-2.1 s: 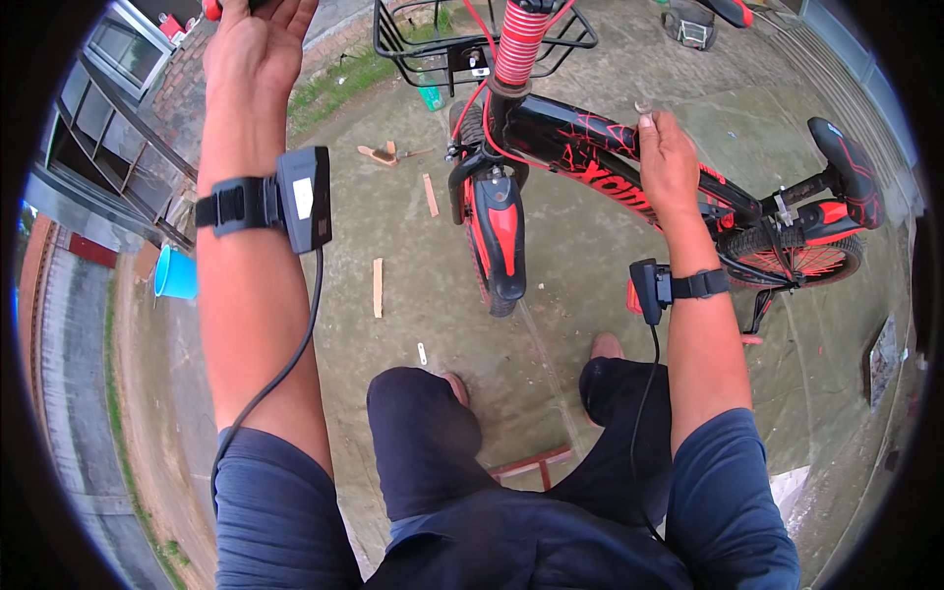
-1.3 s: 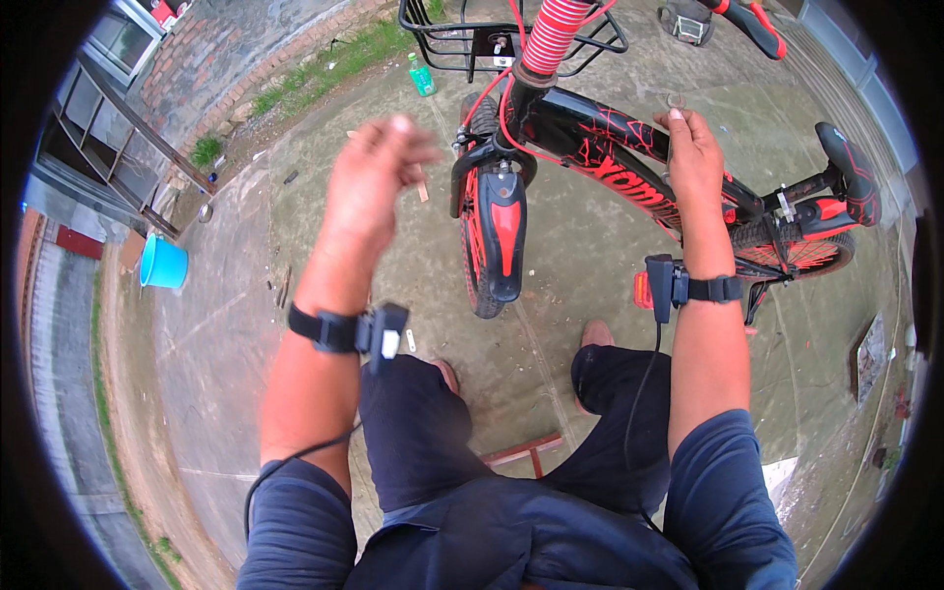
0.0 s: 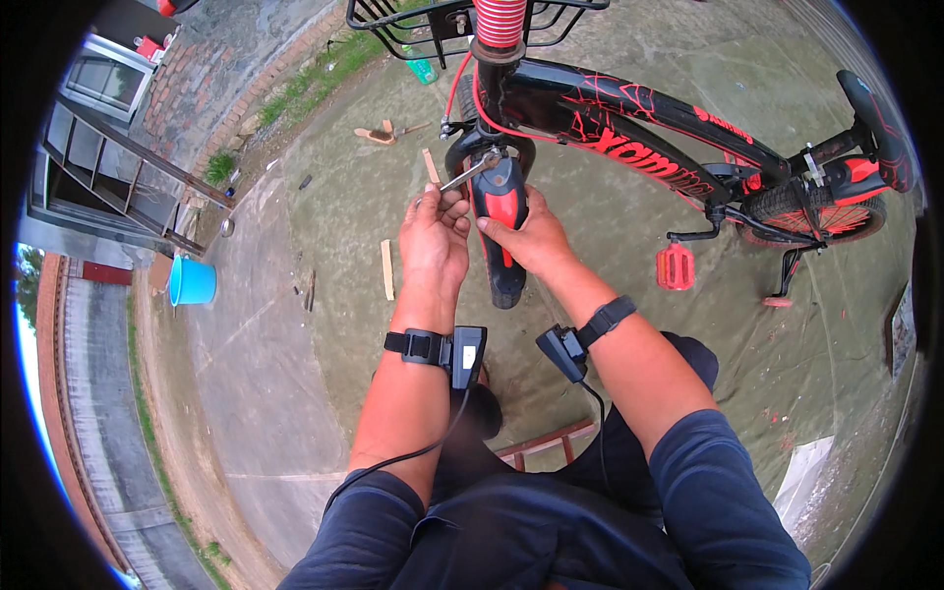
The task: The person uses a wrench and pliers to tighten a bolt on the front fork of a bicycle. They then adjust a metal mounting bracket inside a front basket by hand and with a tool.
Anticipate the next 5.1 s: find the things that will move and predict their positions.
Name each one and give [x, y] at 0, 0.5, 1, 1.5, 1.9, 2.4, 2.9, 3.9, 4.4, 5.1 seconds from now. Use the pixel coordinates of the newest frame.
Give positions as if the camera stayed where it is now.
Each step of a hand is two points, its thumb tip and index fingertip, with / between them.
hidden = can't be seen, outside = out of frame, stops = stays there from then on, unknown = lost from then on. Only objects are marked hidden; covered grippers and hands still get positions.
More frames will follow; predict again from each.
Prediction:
small silver open-end wrench: [462, 177] [460, 172] [456, 169] [457, 165] [452, 164] [454, 162] [449, 161] [441, 166] [441, 155] [456, 137]
left hand: [428, 187]/[438, 189] [429, 178]/[439, 181] [429, 172]/[437, 176] [427, 166]/[436, 171] [426, 160]/[440, 164] [427, 160]/[440, 165] [428, 153]/[437, 163] [421, 161]/[429, 167] [423, 149]/[433, 149] [462, 132]/[459, 140]
right hand: [483, 224]/[521, 189] [487, 223]/[519, 191] [487, 221]/[516, 190] [485, 222]/[518, 187] [485, 222]/[517, 195] [486, 221]/[520, 203] [484, 223]/[517, 206] [585, 128]/[616, 101] [585, 118]/[612, 89] [591, 112]/[617, 85]

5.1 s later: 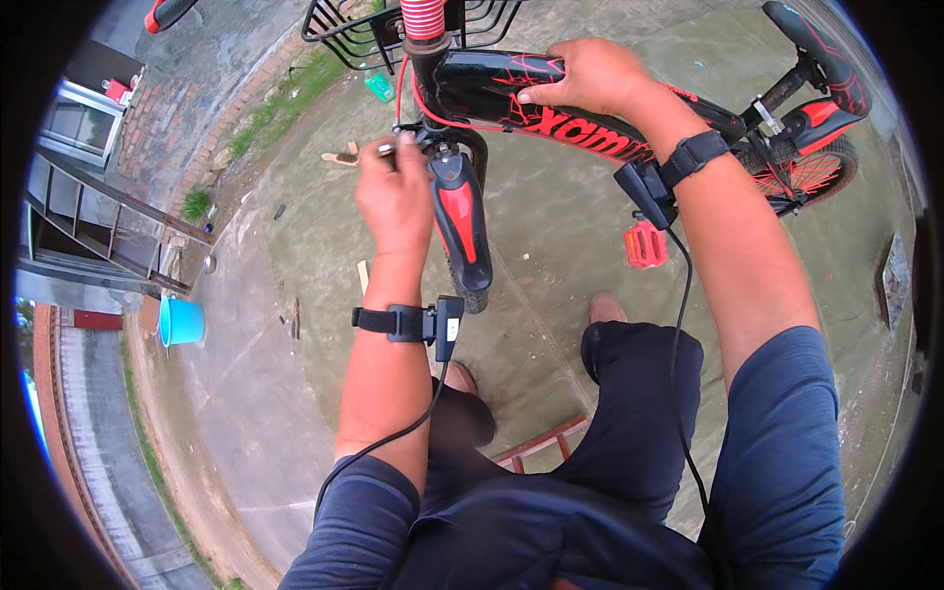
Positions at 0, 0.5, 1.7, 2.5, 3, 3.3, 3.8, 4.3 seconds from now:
small silver open-end wrench: [401, 143] [420, 165] [419, 166] [427, 134] [425, 166] [405, 158] [417, 130] [424, 166]
left hand: [406, 138]/[405, 146] [386, 176]/[400, 170] [389, 178]/[405, 172] [437, 135]/[424, 137] [395, 179]/[404, 172] [386, 155]/[397, 153] [435, 128]/[421, 134] [392, 179]/[404, 172]

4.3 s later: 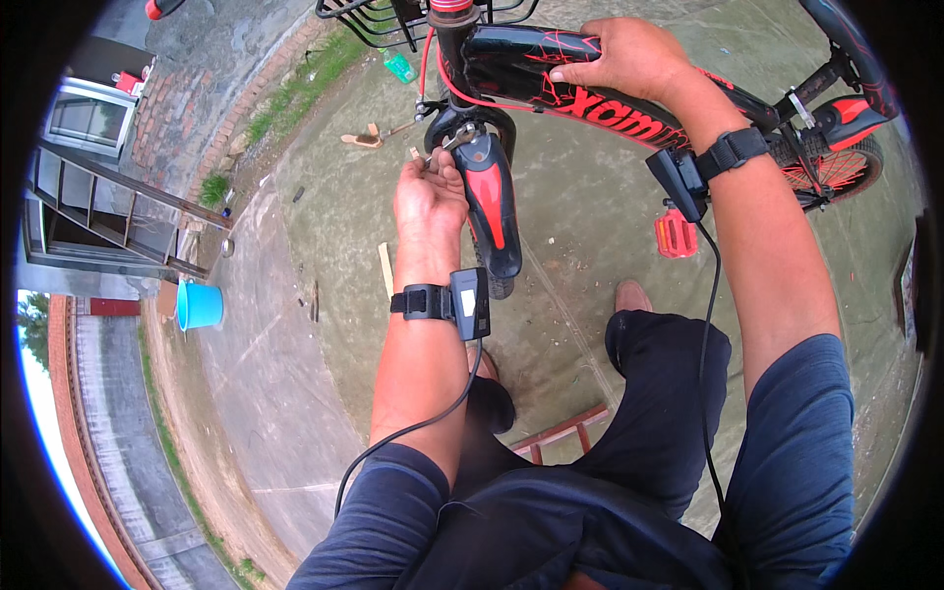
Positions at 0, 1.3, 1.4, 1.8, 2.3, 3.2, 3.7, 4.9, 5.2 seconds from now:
small silver open-end wrench: [448, 146] [451, 146] [450, 146] [430, 139] [428, 150] [480, 96] [446, 147] [448, 145] [436, 146]
left hand: [415, 160]/[427, 153] [417, 160]/[428, 154] [418, 159]/[429, 153] [408, 135]/[425, 135] [402, 148]/[419, 146] [489, 103]/[472, 107] [413, 163]/[425, 155] [416, 160]/[430, 153] [406, 155]/[424, 148]

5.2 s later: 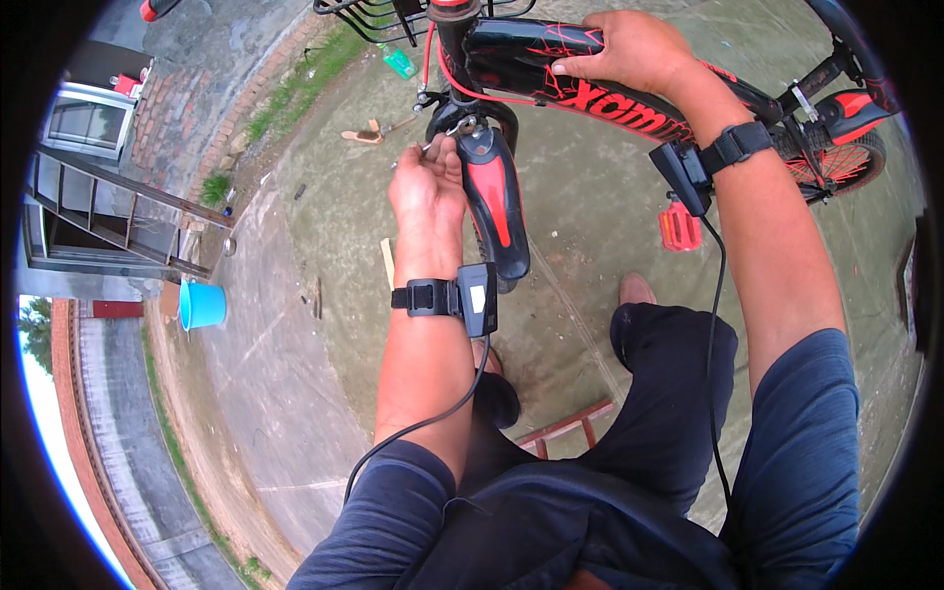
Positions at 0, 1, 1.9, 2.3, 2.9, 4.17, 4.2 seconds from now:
small silver open-end wrench: [440, 140] [453, 140] [444, 142] [473, 88] [481, 132] [442, 140] [441, 140]
left hand: [409, 149]/[427, 143] [423, 155]/[436, 147] [417, 154]/[436, 142] [482, 99]/[468, 100] [492, 133]/[479, 126] [412, 152]/[427, 146] [412, 151]/[427, 145]

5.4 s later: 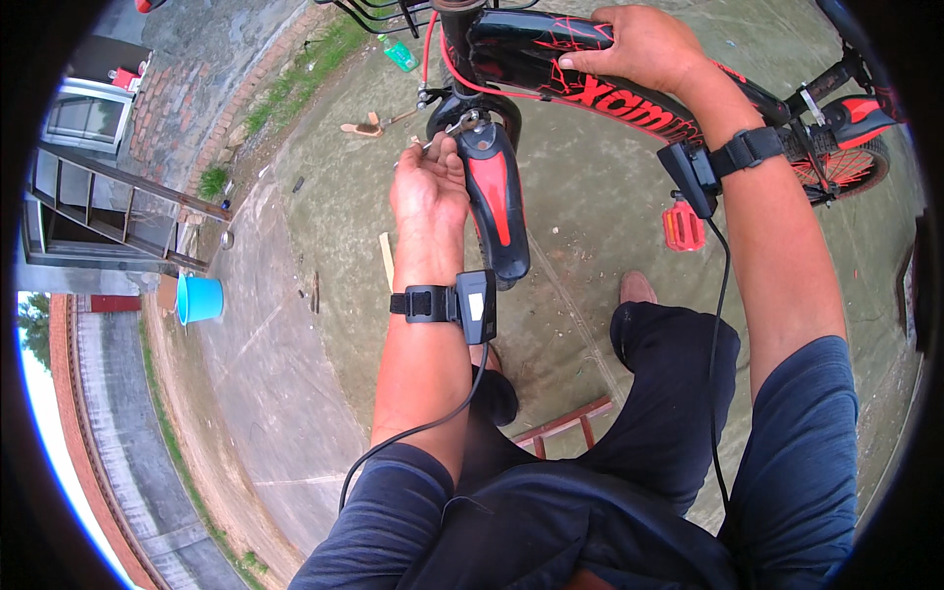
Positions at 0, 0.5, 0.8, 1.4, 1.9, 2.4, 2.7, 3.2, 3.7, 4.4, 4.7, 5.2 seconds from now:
black and red children's bicycle: [618, 94] [620, 93] [619, 94] [619, 96] [620, 94] [622, 95] [623, 96] [626, 97] [627, 90] [636, 87] stops
small silver open-end wrench: [441, 136] [468, 88] [406, 117] [437, 134] [400, 114] [428, 130] [418, 124] [394, 151] [447, 207] [458, 195] [449, 201] [451, 189]
left hand: [413, 145]/[423, 140] [482, 89]/[465, 93] [417, 106]/[421, 105] [408, 138]/[422, 133] [411, 103]/[421, 110] [404, 134]/[418, 127] [413, 112]/[424, 114] [410, 128]/[409, 147] [483, 201]/[462, 197] [496, 194]/[472, 187] [487, 195]/[479, 191] [488, 186]/[475, 169]

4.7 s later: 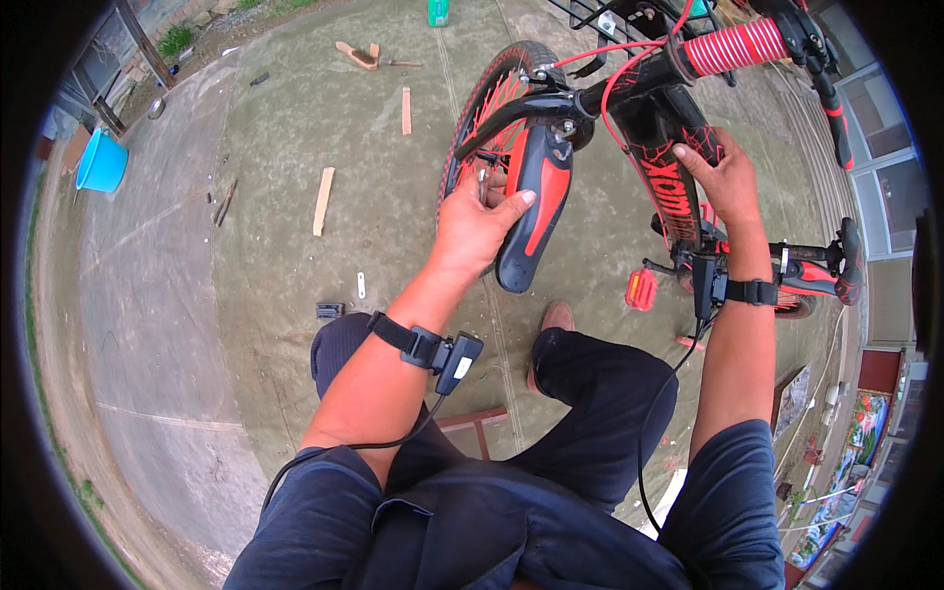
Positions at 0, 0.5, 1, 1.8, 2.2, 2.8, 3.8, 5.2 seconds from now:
small silver open-end wrench: [481, 180] [488, 170] [489, 171] [491, 171] [491, 169] [486, 172] [489, 173] [508, 112]
left hand: [528, 196]/[511, 186] [534, 188]/[515, 163] [534, 183]/[517, 160] [531, 178]/[514, 154] [530, 178]/[512, 154] [530, 180]/[514, 155] [538, 190]/[520, 148] [525, 108]/[514, 114]
right hand: [678, 150]/[698, 138] [677, 151]/[700, 132] [665, 131]/[701, 111] [662, 126]/[691, 111] [666, 126]/[696, 108] [573, 170]/[589, 160] [576, 136]/[583, 122] [541, 146]/[567, 136]

